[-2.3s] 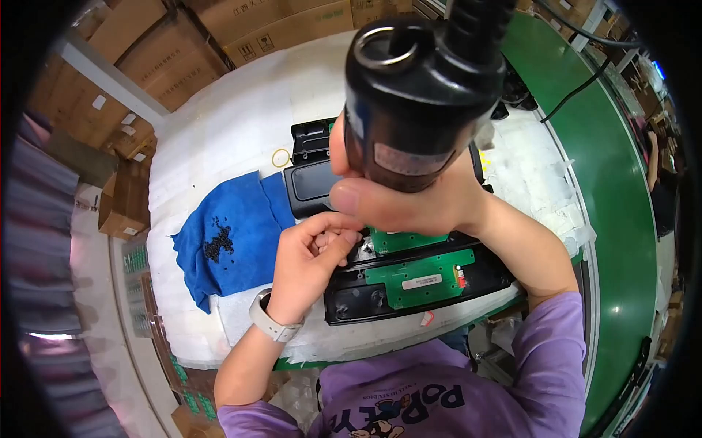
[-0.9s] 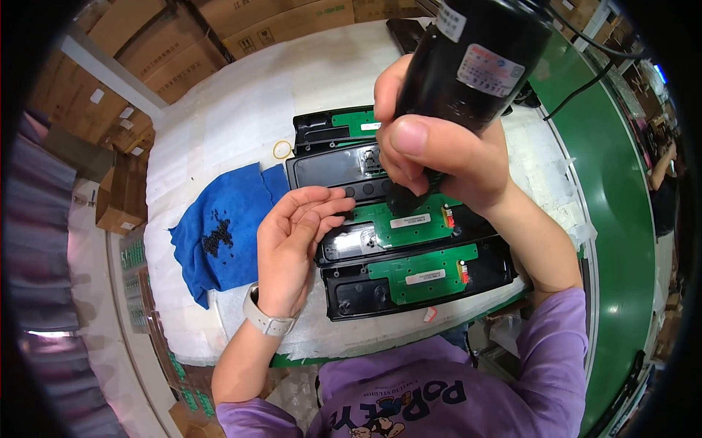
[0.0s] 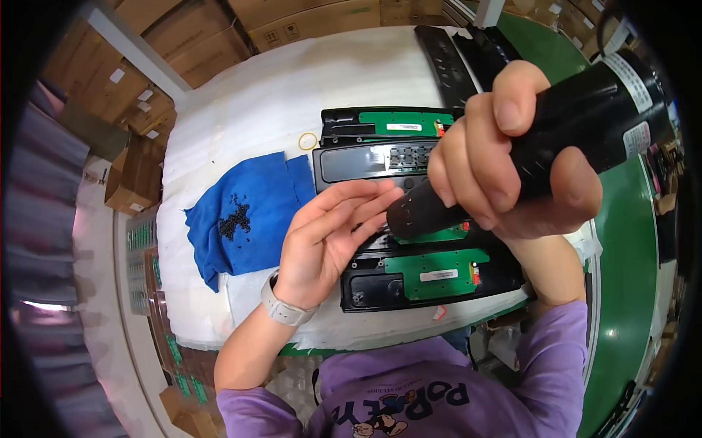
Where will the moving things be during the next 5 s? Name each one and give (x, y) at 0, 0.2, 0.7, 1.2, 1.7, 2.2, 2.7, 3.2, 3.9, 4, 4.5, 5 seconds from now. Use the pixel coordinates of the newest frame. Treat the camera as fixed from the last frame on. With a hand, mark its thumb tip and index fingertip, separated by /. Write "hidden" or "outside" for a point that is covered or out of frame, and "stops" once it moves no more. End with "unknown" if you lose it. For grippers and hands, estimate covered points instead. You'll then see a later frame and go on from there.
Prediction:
black electric screwdriver: (532, 148) (501, 144) (522, 126) (566, 111) (563, 117) (537, 125) (531, 114) (504, 109) (552, 177) (551, 180) (563, 142) (542, 130)
left hand: (350, 201)/(372, 182) (356, 205)/(384, 190) (377, 225)/(386, 224) (360, 219)/(371, 209) (368, 232)/(369, 220) (380, 241)/(382, 222) (351, 194)/(368, 191) (375, 205)/(383, 209) (402, 242)/(399, 240) (404, 240)/(402, 238) (289, 201)/(270, 180) (233, 217)/(227, 214)
right hand: (557, 170)/(485, 110) (562, 145)/(479, 102) (588, 99)/(524, 69) (556, 94)/(502, 67) (554, 86)/(511, 74) (553, 72)/(524, 84) (490, 112)/(482, 113) (454, 126)/(460, 121) (625, 151)/(583, 120) (629, 155)/(588, 120) (551, 128)/(517, 107) (504, 128)/(491, 126)

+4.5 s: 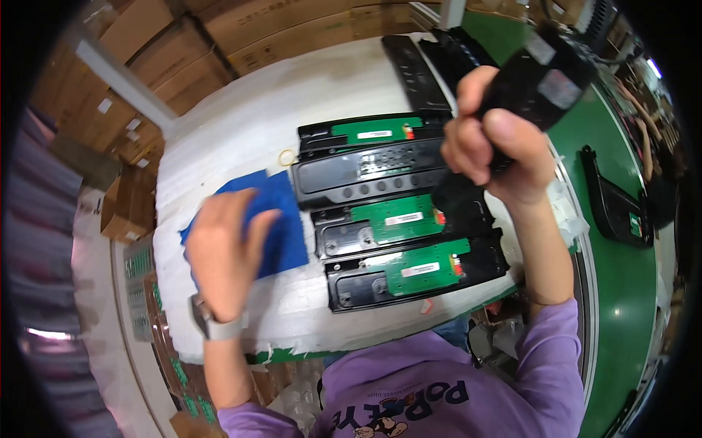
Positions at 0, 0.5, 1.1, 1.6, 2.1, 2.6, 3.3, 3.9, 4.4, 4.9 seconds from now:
black electric screwdriver: (513, 120) (491, 114) (474, 117) (539, 155) (525, 150) (514, 157) (491, 127) (484, 129) (477, 131) (471, 148)
left hand: (270, 214)/(251, 197) (222, 236)/(217, 234) (233, 221)/(232, 224) (377, 243)/(381, 238) (376, 248)/(378, 242) (376, 251)/(376, 243) (363, 239)/(363, 234) (371, 245)/(370, 240) stops
right hand: (495, 109)/(465, 96) (449, 118)/(441, 119) (414, 161)/(419, 141) (596, 132)/(546, 99) (547, 111)/(497, 95) (539, 114)/(492, 105) (449, 132)/(430, 118) unknown

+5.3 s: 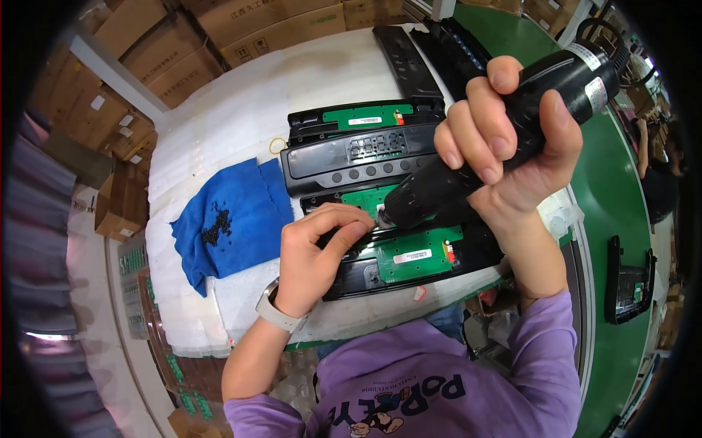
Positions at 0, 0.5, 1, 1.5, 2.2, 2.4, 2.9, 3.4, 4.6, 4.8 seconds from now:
black electric screwdriver: (502, 134) (501, 134) (482, 130) (448, 119) (411, 121) (412, 135) (489, 126) (471, 134) (496, 88) (488, 84)
left hand: (360, 228)/(366, 222) (364, 230)/(368, 227) (355, 222)/(362, 224) (354, 223)/(354, 218) (349, 218)/(352, 220) (348, 218)/(349, 220) (358, 229)/(362, 222) (369, 243)/(369, 235) (206, 214)/(206, 220) (230, 206)/(232, 212)
right hand: (567, 98)/(505, 81) (543, 95)/(500, 77) (522, 77)/(483, 74) (392, 138)/(384, 119) (331, 191)/(343, 161) (343, 206)/(349, 171) (533, 77)/(482, 61) (494, 84)/(444, 78) (462, 89)/(461, 98) (454, 90)/(455, 101)

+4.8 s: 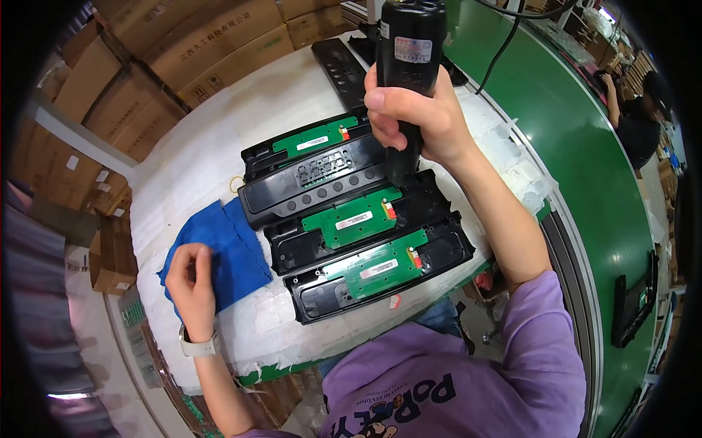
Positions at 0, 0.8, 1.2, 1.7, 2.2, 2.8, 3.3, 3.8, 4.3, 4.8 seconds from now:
black electric screwdriver: (406, 82) (471, 85) (484, 119) (472, 127) (492, 154) (441, 118) (405, 120) (455, 148) (441, 164) (301, 126)
left hand: (203, 250)/(206, 255) (296, 237)/(304, 243) (296, 248)/(306, 252) (306, 245)/(311, 241) (329, 258)/(337, 250) (308, 241)/(313, 235) (309, 243)/(313, 233) (317, 243)/(324, 233) (335, 262)/(335, 250) (218, 240)/(202, 237)
right hand: (370, 99)/(377, 108) (419, 91)/(400, 106) (421, 135)/(393, 133) (435, 124)/(406, 111) (520, 139)/(443, 115) (394, 135)/(380, 116) (346, 174)/(357, 161) (475, 153)/(420, 124) (514, 128)/(432, 106) (245, 159)/(252, 141)

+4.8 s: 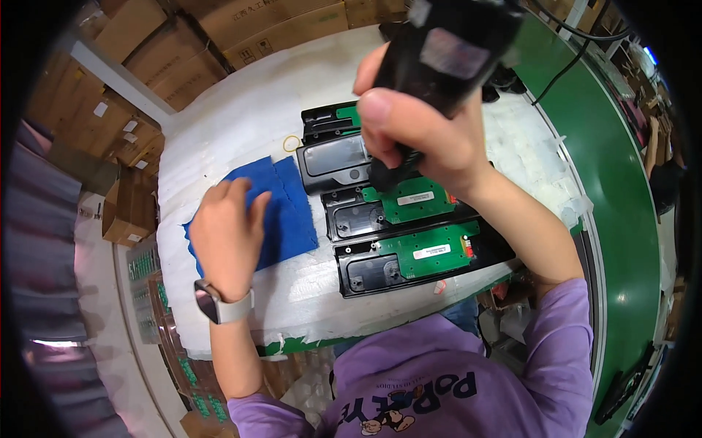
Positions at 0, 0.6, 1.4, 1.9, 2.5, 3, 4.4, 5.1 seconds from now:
black electric screwdriver: (426, 88) (371, 89) (543, 119) (543, 165) (502, 134) hidden (530, 162) (515, 153)
left hand: (264, 198)/(247, 192) (226, 223)/(222, 225) (331, 208)/(342, 209) (379, 240)/(380, 231) (384, 249)/(387, 238) (382, 246)/(387, 237) (385, 255)/(391, 240) (236, 225)/(220, 212)
right hand: (364, 103)/(360, 91) (319, 114)/(332, 118) (590, 112)/(499, 68) (602, 172)/(535, 123) (458, 156)/(435, 131) unknown

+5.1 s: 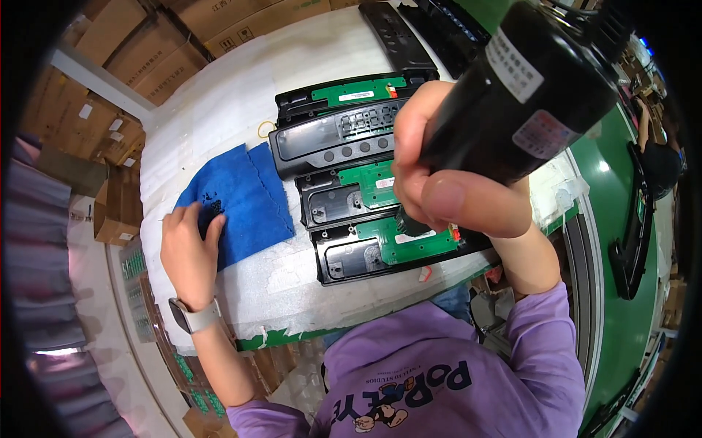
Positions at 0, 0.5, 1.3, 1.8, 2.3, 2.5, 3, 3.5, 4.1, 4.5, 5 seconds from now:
black electric screwdriver: (499, 123) (474, 126) (552, 146) (537, 147) (522, 143) (514, 138) (521, 134) (512, 107) (490, 98) (554, 126) (545, 152)
left hand: (214, 215)/(198, 203) (204, 214)/(201, 215) (353, 219)/(356, 212) (363, 221)/(365, 210) (364, 222)/(366, 212) (363, 226)/(365, 217) (373, 231)/(376, 220) (368, 226)/(375, 220) (369, 226)/(374, 218) (368, 227)/(367, 211) (373, 236)/(375, 224)
right hand: (429, 184)/(411, 137) (384, 205)/(391, 164) (644, 143)/(573, 66) (624, 130)/(576, 70) (595, 110)/(530, 71) (580, 89)/(527, 62) (580, 83)/(526, 55) (471, 118)/(449, 98) (431, 139)/(440, 142) (499, 170)/(468, 131) (606, 141)/(554, 99)

